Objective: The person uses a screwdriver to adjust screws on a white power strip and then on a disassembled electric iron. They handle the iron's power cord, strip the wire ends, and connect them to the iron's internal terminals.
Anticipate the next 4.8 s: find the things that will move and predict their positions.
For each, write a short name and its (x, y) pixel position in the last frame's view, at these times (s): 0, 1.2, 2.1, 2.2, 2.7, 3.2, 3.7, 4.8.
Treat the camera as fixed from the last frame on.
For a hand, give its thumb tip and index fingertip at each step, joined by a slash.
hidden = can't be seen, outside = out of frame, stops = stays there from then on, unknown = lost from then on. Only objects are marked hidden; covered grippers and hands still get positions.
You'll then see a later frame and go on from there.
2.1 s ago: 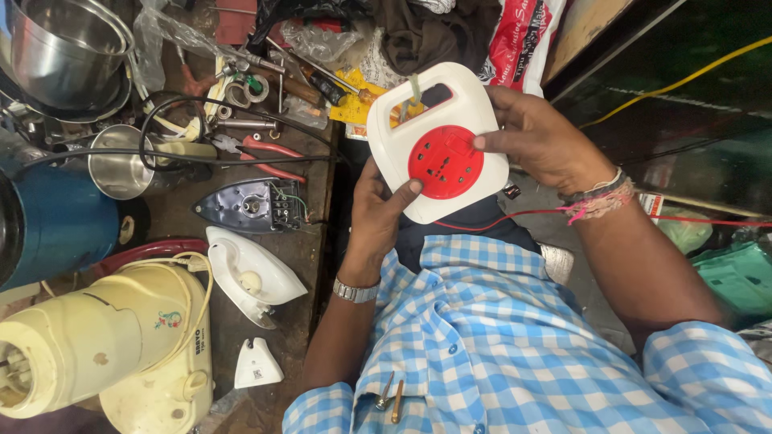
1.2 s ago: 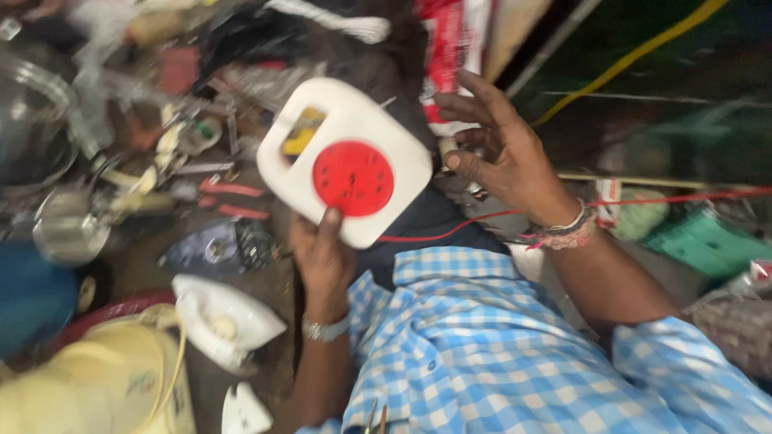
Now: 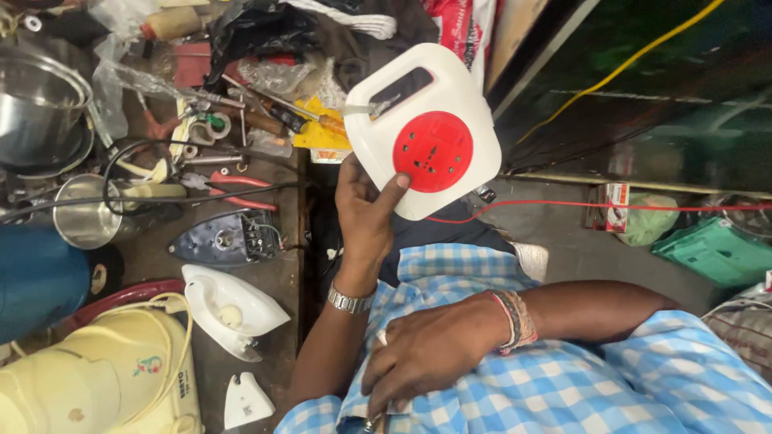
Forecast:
white and red power strip: (425, 135) (403, 114) (412, 139) (411, 139) (420, 149) (418, 149) (427, 151) (431, 143)
small yellow tester screwdriver: (368, 426) hidden (474, 124) (470, 122) (458, 112) (457, 125) (477, 103) (471, 118)
left hand: (406, 175)/(377, 142) (394, 156)/(367, 135) (404, 172)/(372, 150) (404, 172)/(374, 150) (399, 171)/(386, 158) (399, 171)/(385, 157) (405, 174)/(388, 158) (408, 167)/(392, 149)
right hand: (404, 411)/(369, 418) (379, 370)/(371, 355) (520, 78)/(497, 110) (515, 77)/(492, 111) (462, 62)/(444, 79) (463, 78)/(445, 93) (513, 43)/(489, 75) (499, 69)/(480, 95)

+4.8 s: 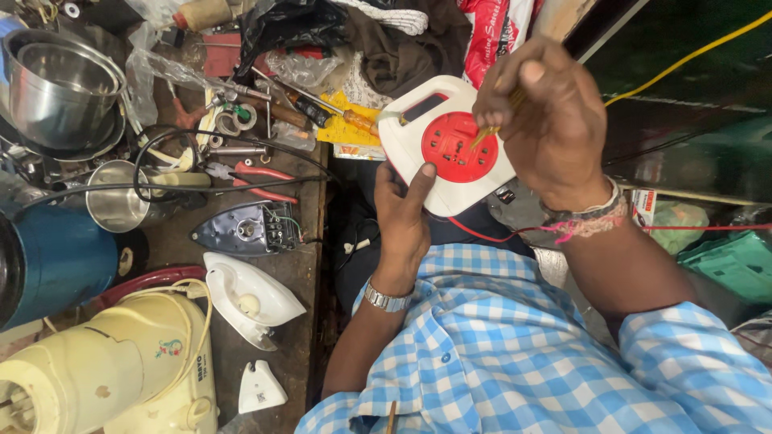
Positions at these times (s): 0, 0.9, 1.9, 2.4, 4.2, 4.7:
white and red power strip: (451, 145) (460, 162) (470, 159) (473, 161) (368, 137) (379, 145)
red cord with two-pin plug: (675, 228) (675, 228) (675, 228) (675, 228) hidden (602, 100)
small yellow tester screwdriver: (497, 121) (471, 137) (485, 109) (487, 97) hidden hidden
left hand: (427, 168)/(412, 150) (436, 172)/(429, 157) (447, 175)/(435, 155) (448, 176)/(438, 157) (348, 163)/(338, 130) (358, 176)/(344, 150)
right hand: (531, 72)/(508, 98) (462, 93)/(452, 109) (519, 40)/(498, 69) (512, 32)/(494, 50) unknown

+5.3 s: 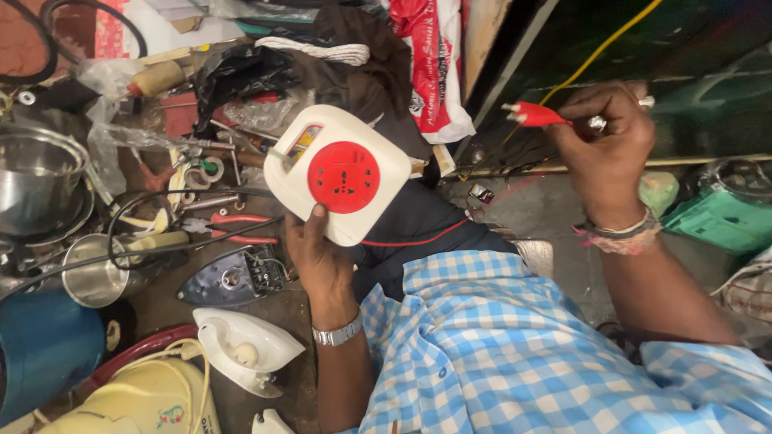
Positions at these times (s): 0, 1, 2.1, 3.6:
white and red power strip: (338, 175) (354, 155) (331, 148) (397, 169)
red cord with two-pin plug: (538, 116) (628, 92) (561, 139) (441, 282)
small yellow tester screwdriver: (615, 113) (625, 129) (607, 178) (525, 132)
left hand: (320, 206)/(301, 180) (338, 198)/(315, 173) (303, 188)/(312, 168) (398, 206)/(366, 171)
right hand: (544, 120)/(567, 117) (593, 120)/(617, 100) (602, 117)/(591, 96) (425, 203)/(418, 150)

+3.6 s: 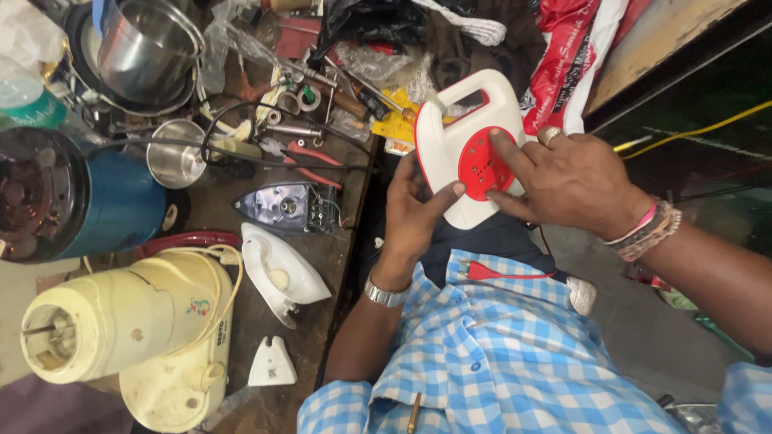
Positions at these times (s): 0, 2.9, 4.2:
white and red power strip: (473, 149) (129, 94) hidden
small yellow tester screwdriver: (625, 146) hidden (383, 360)
left hand: (462, 187)/(438, 144) (116, 129)/(82, 119) (312, 368)/(315, 341)
right hand: (492, 191)/(503, 137) (207, 44)/(193, 36) (363, 365)/(341, 373)

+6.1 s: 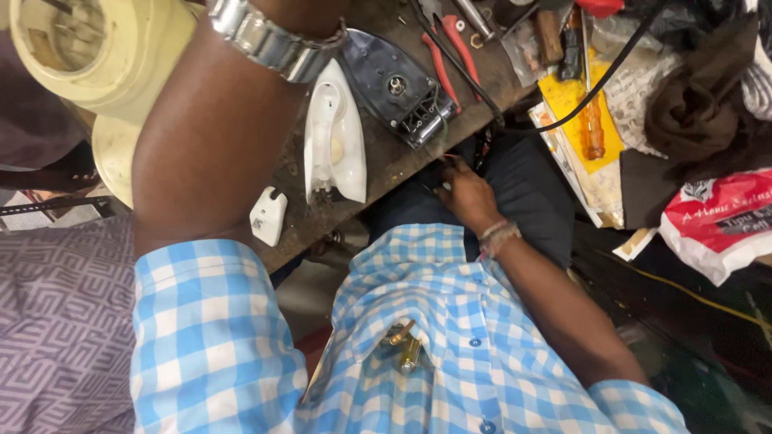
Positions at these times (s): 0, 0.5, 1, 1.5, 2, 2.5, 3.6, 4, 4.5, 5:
large orange-handled screwdriver: (591, 118) (591, 118) (591, 118) (591, 118) (679, 156) (660, 106) (479, 101) (466, 89) (448, 74) (448, 56)
black power cord: (567, 118) (534, 104) (525, 118) (526, 143) stops
right hand: (438, 193)/(444, 176) (618, 68)/(595, 45) (577, 126)/(568, 108) (621, 167)/(636, 153) (674, 186)/(702, 172) (646, 127)/(694, 91) (444, 84)/(452, 39) (445, 89)/(439, 96) (428, 30)/(432, 42) (446, 74)/(443, 36)

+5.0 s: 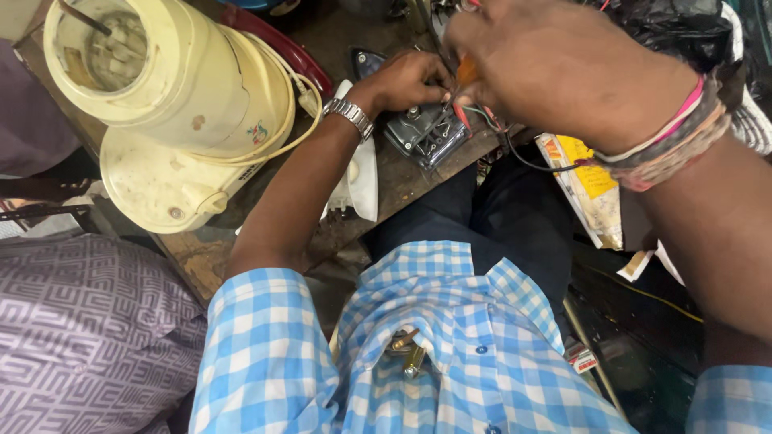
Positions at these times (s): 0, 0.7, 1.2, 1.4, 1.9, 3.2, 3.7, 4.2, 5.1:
large orange-handled screwdriver: (466, 72) (474, 62) (480, 54) (480, 55) (478, 60) (483, 59) (483, 63) (483, 67) (760, 223)
right hand: (472, 90)/(472, 53) (475, 65)/(475, 42) (489, 66)/(485, 19) (473, 45)/(488, 10) (483, 63)/(476, 26) (485, 68)/(483, 17) (472, 62)/(498, 20) (497, 75)/(486, 37) (767, 251)/outside

